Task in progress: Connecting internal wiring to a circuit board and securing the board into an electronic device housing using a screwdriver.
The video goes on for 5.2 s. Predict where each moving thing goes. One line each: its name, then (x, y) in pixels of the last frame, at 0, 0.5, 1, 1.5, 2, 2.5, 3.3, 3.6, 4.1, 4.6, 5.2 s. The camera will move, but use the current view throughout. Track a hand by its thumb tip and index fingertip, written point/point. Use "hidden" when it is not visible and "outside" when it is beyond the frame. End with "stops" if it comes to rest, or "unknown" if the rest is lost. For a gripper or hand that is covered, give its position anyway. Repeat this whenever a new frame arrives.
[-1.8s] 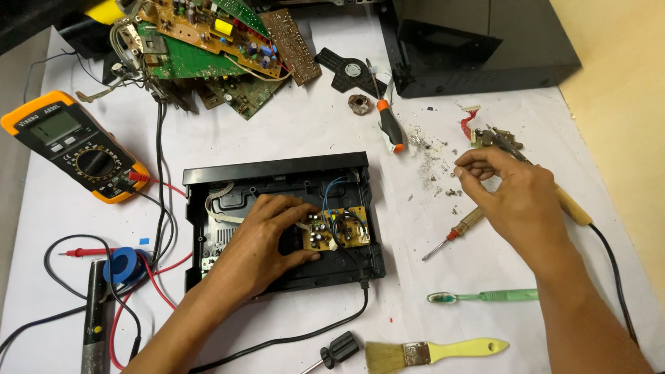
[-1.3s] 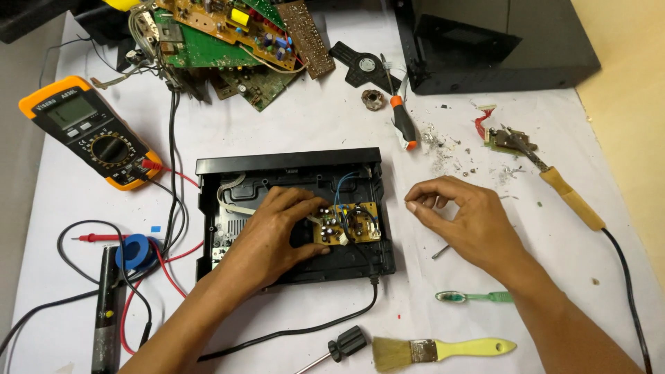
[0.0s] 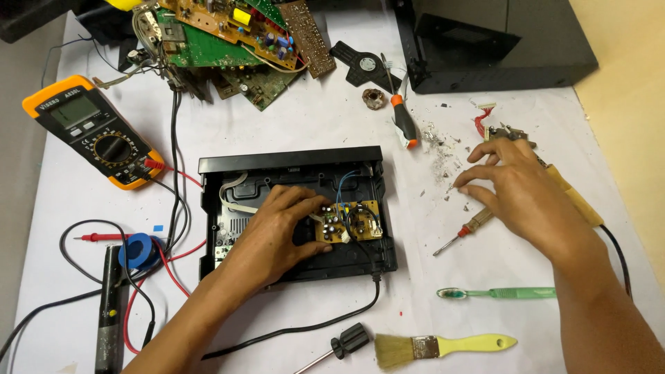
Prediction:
small metal screw: (450, 189) hidden hidden hidden (377, 205) (368, 203) hidden hidden hidden hidden hidden
right hand: (466, 192)/(460, 192) (464, 193)/(462, 194) (489, 187)/(480, 185) (469, 207)/(468, 213) (381, 207)/(379, 208) (371, 205)/(373, 203) (374, 202)/(376, 198) (367, 200)/(379, 196) (370, 207)/(381, 205) (376, 202)/(371, 201) (381, 192)/(372, 197)

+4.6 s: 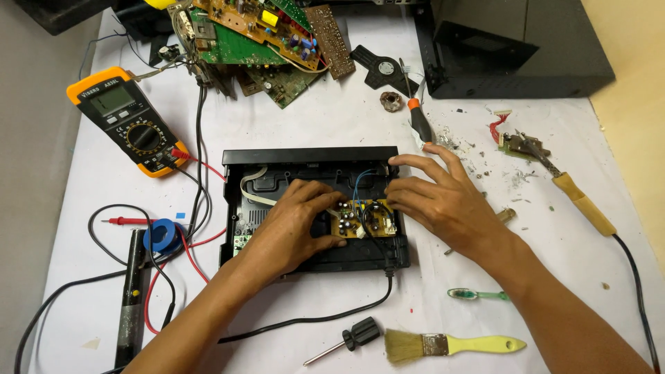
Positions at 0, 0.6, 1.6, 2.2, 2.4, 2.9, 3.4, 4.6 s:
black-handled screwdriver: (350, 338) (350, 338) (350, 338) (350, 338) (350, 338) (350, 338) (350, 338) (423, 177)
right hand: (392, 200)/(387, 199) (397, 191)/(389, 194) (392, 197)/(389, 196) (397, 189)/(390, 193) (400, 185)/(391, 192) (383, 197)/(395, 191) (382, 198)/(386, 188) (432, 185)/(427, 153)

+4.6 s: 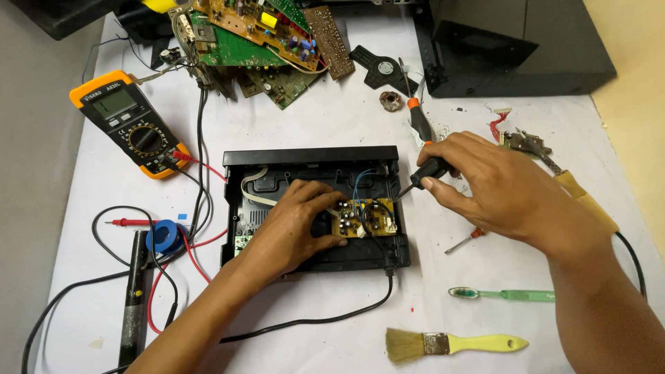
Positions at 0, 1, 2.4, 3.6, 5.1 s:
black-handled screwdriver: (422, 177) (397, 172) (392, 181) hidden (482, 190)
right hand: (430, 184)/(425, 152) (388, 178)/(403, 165) (383, 198)/(398, 181) (380, 192)/(415, 182) (471, 197)/(469, 183)

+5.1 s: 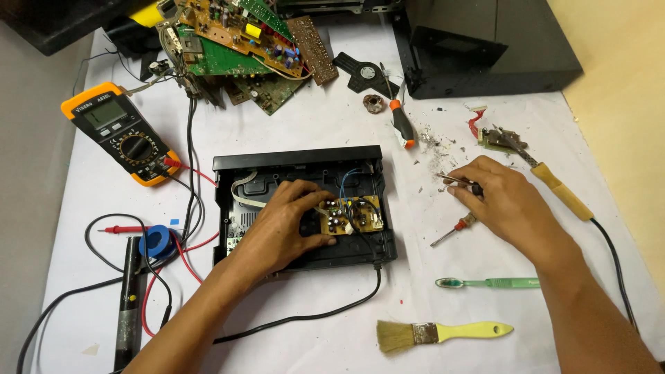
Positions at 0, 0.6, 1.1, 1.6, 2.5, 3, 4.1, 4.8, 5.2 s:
black-handled screwdriver: (463, 184) (452, 170) (442, 179) (347, 231) (363, 216) (362, 214) (340, 233) (346, 229) (350, 223)
left hand: (333, 243)/(335, 195) (325, 246)/(328, 194) (324, 244)/(319, 198) stops
right hand: (453, 191)/(450, 178) (450, 178)/(449, 168) (421, 186)/(422, 169) (337, 239)/(333, 227) (348, 222)/(344, 213) (346, 221)/(343, 210) (344, 230)/(340, 228) (346, 230)/(342, 220) (342, 232)/(340, 223)

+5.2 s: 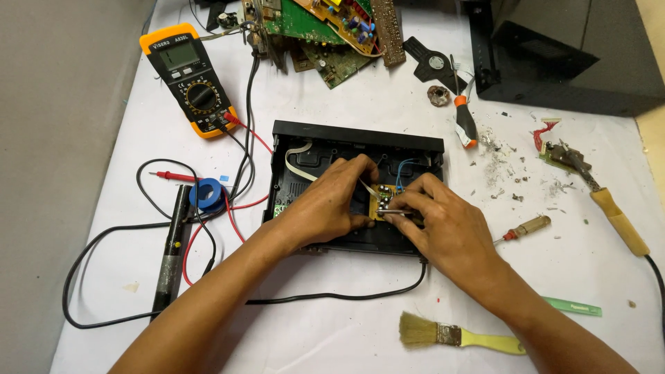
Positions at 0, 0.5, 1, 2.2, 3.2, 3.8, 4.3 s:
black-handled screwdriver: (404, 213) (404, 213) (405, 214) (449, 214) (523, 205) (507, 171) (493, 165)
right hand: (394, 221)/(394, 211) (394, 218)/(395, 210) (396, 220)/(395, 210) (419, 229)/(415, 217) (508, 214)/(512, 201) (502, 178)/(495, 163) (483, 169)/(479, 159)

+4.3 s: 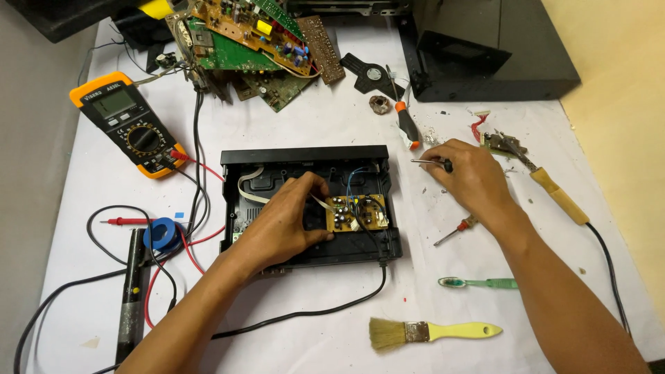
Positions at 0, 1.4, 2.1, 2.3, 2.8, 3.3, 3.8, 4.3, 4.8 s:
black-handled screwdriver: (436, 162) (344, 243) (384, 221) (384, 210) (365, 218) (358, 221) (339, 225) hidden hidden
right hand: (429, 167)/(424, 159) (350, 235)/(349, 231) (376, 238)/(375, 219) (386, 228)/(367, 204) (366, 225)/(358, 214) (362, 229)/(356, 215) (334, 242)/(348, 214) (319, 223)/(344, 194) (328, 229)/(352, 205)

